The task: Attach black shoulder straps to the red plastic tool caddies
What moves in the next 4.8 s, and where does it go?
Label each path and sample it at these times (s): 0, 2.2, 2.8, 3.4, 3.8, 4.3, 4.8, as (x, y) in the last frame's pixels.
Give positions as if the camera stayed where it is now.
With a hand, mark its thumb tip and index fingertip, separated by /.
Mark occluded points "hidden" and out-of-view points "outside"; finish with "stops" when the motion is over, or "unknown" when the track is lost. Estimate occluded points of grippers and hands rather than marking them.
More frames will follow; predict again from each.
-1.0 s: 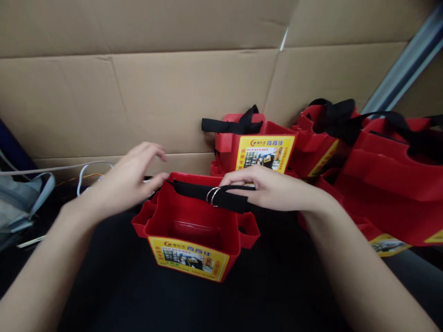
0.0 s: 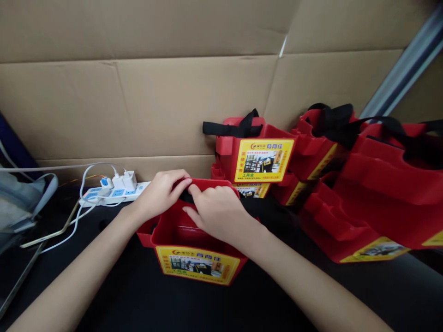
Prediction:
red plastic tool caddy: (195, 240) (207, 241) (193, 248) (176, 227) (165, 238) stops
black strap with metal rings: (188, 195) (224, 221) (217, 255) (208, 228) (206, 238) (185, 245) (185, 243)
left hand: (190, 179)/(190, 186) (194, 183)/(188, 189) (195, 183)/(191, 191) (170, 175)/(168, 183) (172, 190)/(171, 193) stops
right hand: (190, 202)/(194, 189) (225, 181)/(224, 196) (192, 196)/(196, 203) (224, 184)/(210, 167) (228, 201)/(223, 200) (204, 201)/(190, 193) (223, 218)/(206, 197)

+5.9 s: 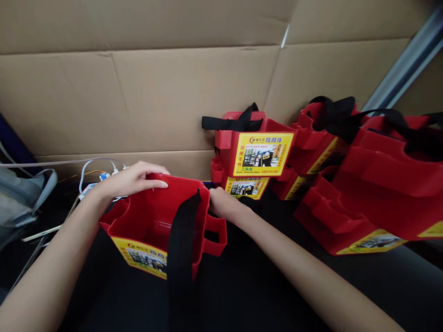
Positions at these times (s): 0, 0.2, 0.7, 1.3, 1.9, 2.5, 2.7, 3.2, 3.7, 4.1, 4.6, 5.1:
red plastic tool caddy: (159, 229) (162, 228) (161, 227) (161, 229) (161, 220) (160, 185) (164, 184) (164, 185) (168, 179) (167, 174) (174, 176) (172, 176)
black strap with metal rings: (182, 235) (196, 236) (185, 235) (194, 224) (212, 193) (214, 228) (206, 241) (190, 255) (175, 277) (177, 277) (174, 274) (142, 258)
left hand: (169, 184)/(168, 187) (169, 184)/(170, 187) (169, 183)/(167, 186) (169, 183)/(168, 186) (163, 177)/(164, 179) (156, 199)/(158, 196) (161, 195)/(165, 190) (156, 199)/(159, 193) (162, 189)/(167, 182) (163, 186)/(170, 174) (170, 186)/(177, 171) (139, 261)/(151, 220)
right hand: (210, 200)/(203, 201) (201, 202)/(185, 183) (203, 208)/(196, 193) (197, 202)/(188, 194) (209, 203)/(212, 199) (227, 277)/(215, 242) (226, 275)/(219, 267) (207, 293)/(200, 283) (214, 309)/(189, 305) (217, 309)/(189, 303) (215, 305)/(188, 299) (146, 264)/(131, 251)

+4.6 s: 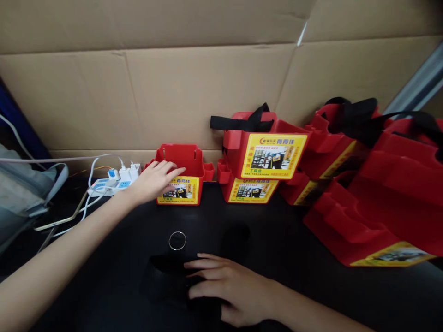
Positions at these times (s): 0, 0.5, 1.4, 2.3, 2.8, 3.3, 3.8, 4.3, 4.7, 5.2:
black strap with metal rings: (176, 274) (146, 255) (111, 202) (109, 218) stops
red plastic tool caddy: (265, 146) (265, 146) (301, 144) (205, 250) (226, 245) stops
black strap with metal rings: (244, 122) (244, 122) (273, 101) (215, 193) (201, 198) (273, 199) (242, 179) (201, 190) (207, 196) (212, 197)
left hand: (176, 185)/(183, 170) (143, 257)/(156, 217) (122, 225)/(123, 212) (211, 195)/(206, 189) (179, 181)/(185, 184) (213, 261)/(238, 237) (269, 263)/(261, 254) (187, 150)/(199, 150) (196, 192)/(201, 184) (210, 199)/(219, 189)
right hand: (217, 309)/(190, 300) (149, 261)/(135, 247) (340, 191)/(339, 173) (207, 215)/(216, 209) (210, 209)/(210, 225) (295, 137)/(317, 137) (240, 126)/(239, 121) (213, 203)/(200, 182) (218, 203)/(216, 207) (215, 192)/(226, 199)

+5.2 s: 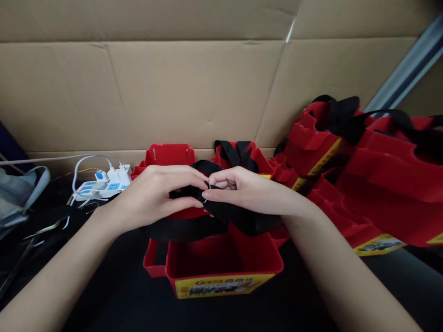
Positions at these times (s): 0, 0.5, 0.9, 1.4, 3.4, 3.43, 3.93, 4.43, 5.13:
red plastic tool caddy: (218, 249) (218, 249) (218, 249) (218, 249) (218, 249) (218, 249) (225, 232) (222, 231) (212, 238)
black strap with metal rings: (204, 198) (212, 206) (202, 186) (193, 180) (217, 187) (217, 190) (207, 198) (205, 219) (231, 234)
left hand: (201, 201)/(210, 190) (188, 194)/(206, 188) (183, 179)/(203, 166) (147, 156)/(167, 139) (118, 125)/(129, 126) (128, 129)/(137, 131) (180, 184)/(175, 187) (186, 184)/(181, 186) (183, 184)/(175, 185)
right hand: (206, 194)/(218, 200) (208, 196)/(215, 201) (216, 191)/(224, 193) (225, 190)/(231, 195) (293, 183)/(278, 199) (281, 190)/(272, 205) (221, 172)/(213, 179) (224, 227)/(224, 230) (217, 244)/(234, 240)

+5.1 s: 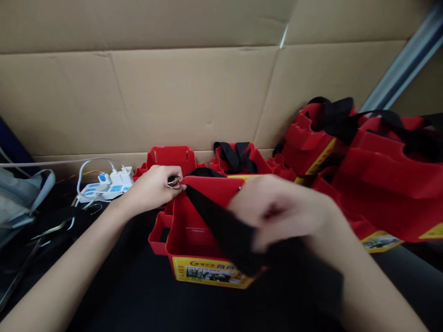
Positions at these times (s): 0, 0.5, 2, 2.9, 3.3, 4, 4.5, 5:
red plastic tool caddy: (211, 235) (219, 232) (220, 229) (221, 236) (221, 238) (219, 238) (221, 249) (222, 239)
black strap with metal rings: (228, 231) (250, 202) (225, 243) (221, 225) (235, 223) (250, 212) (193, 182) (145, 205)
left hand: (183, 185)/(176, 186) (183, 189)/(177, 189) (219, 178)/(224, 177) (189, 158)/(189, 159) (210, 177)/(221, 167) (208, 179)/(227, 177) (197, 176)/(202, 181) unknown

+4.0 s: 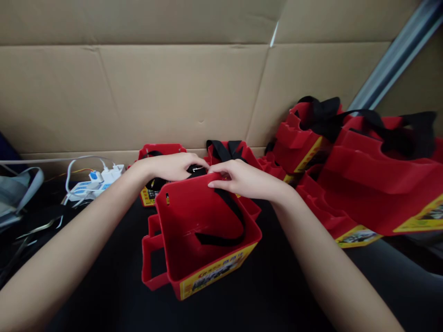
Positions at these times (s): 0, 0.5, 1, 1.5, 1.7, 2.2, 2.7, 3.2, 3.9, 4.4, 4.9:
red plastic tool caddy: (204, 233) (205, 244) (207, 235) (207, 235) (206, 235) (207, 172) (160, 136) (160, 146) stops
black strap with metal rings: (232, 207) (179, 179) (129, 203) (66, 233) (37, 247) stops
red plastic tool caddy: (230, 153) (230, 153) (230, 153) (230, 153) (230, 153) (229, 165) (227, 172) (237, 187) (218, 238) (217, 232) (217, 232)
black strap with metal rings: (225, 149) (225, 149) (225, 149) (225, 149) (225, 149) (225, 149) (225, 149) (225, 164) (197, 203) (196, 181) (205, 182)
left hand: (197, 177)/(216, 175) (186, 173)/(192, 178) unknown
right hand: (210, 182)/(214, 187) (209, 188)/(215, 193) (215, 184)/(227, 190) (215, 185)/(220, 192) (214, 184)/(218, 191) (244, 132)/(230, 135) (220, 166)/(216, 156) (240, 191)/(233, 197) (222, 232)/(221, 220) (207, 179)/(221, 201) (231, 136)/(220, 146)

